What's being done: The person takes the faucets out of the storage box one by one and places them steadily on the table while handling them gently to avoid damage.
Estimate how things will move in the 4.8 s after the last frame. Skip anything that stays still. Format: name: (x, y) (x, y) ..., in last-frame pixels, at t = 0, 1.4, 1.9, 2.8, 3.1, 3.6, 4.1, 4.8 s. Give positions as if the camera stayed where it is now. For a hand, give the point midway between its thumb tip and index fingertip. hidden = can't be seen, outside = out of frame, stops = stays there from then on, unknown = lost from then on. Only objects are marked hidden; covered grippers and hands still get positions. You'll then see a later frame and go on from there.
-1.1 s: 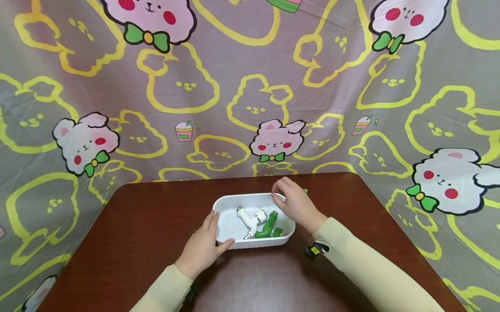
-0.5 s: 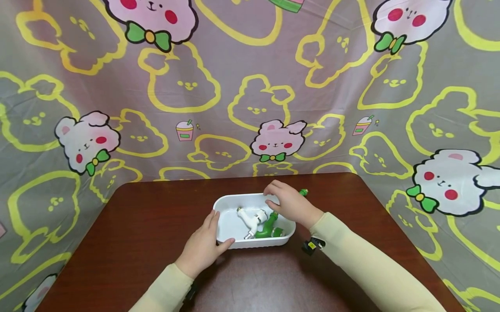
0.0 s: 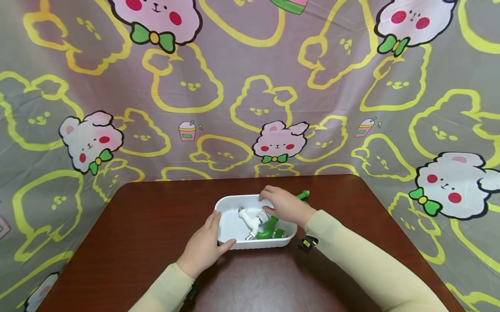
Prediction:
right hand: (261, 207) (260, 218) (259, 220) (258, 220) (256, 218) (256, 217) (256, 217) (259, 214)

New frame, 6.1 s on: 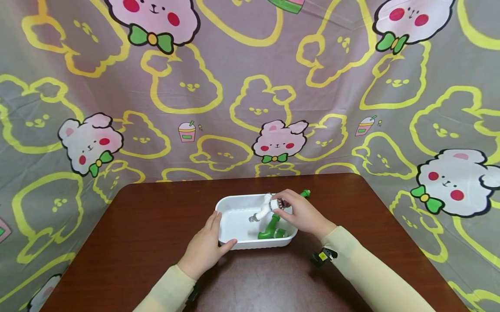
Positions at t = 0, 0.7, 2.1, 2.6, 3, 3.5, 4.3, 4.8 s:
white plastic faucet: (267, 207) (278, 203) (306, 199) (312, 200) (315, 202) (315, 207) (314, 211) (313, 212)
right hand: (273, 207) (284, 204) (314, 202) (319, 204) (321, 206) (321, 209) (319, 213) (320, 217)

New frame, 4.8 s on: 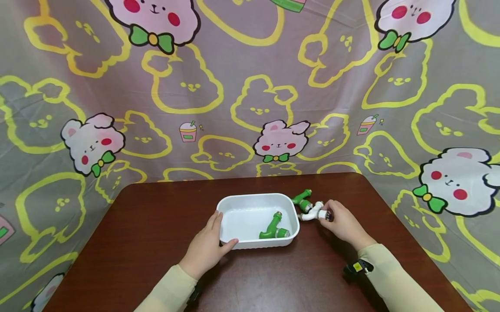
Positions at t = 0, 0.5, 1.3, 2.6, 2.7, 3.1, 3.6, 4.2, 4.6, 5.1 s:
right hand: (322, 217) (323, 219) (322, 222) (319, 206) (317, 205) (308, 203) (291, 201) (271, 212) (267, 222) (272, 229)

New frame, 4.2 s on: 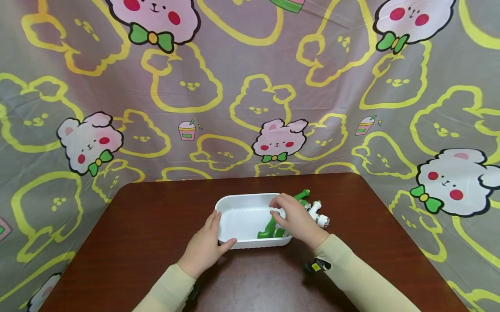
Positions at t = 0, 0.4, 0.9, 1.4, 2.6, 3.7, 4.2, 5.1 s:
green plastic faucet: (270, 228) (270, 228) (270, 228) (270, 228) (268, 225) (268, 224) (268, 223) (269, 216)
right hand: (270, 211) (266, 221) (270, 229) (276, 233) (277, 232) (269, 221) (268, 222) (270, 215)

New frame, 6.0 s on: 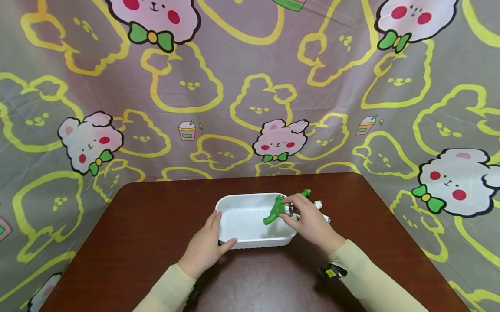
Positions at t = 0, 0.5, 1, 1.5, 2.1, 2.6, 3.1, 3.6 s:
green plastic faucet: (277, 210) (290, 207) (306, 208) (321, 214) (330, 220) (333, 226) (334, 228) (333, 231)
right hand: (281, 211) (294, 210) (313, 209) (327, 216) (336, 222) (339, 229) (341, 232) (342, 238)

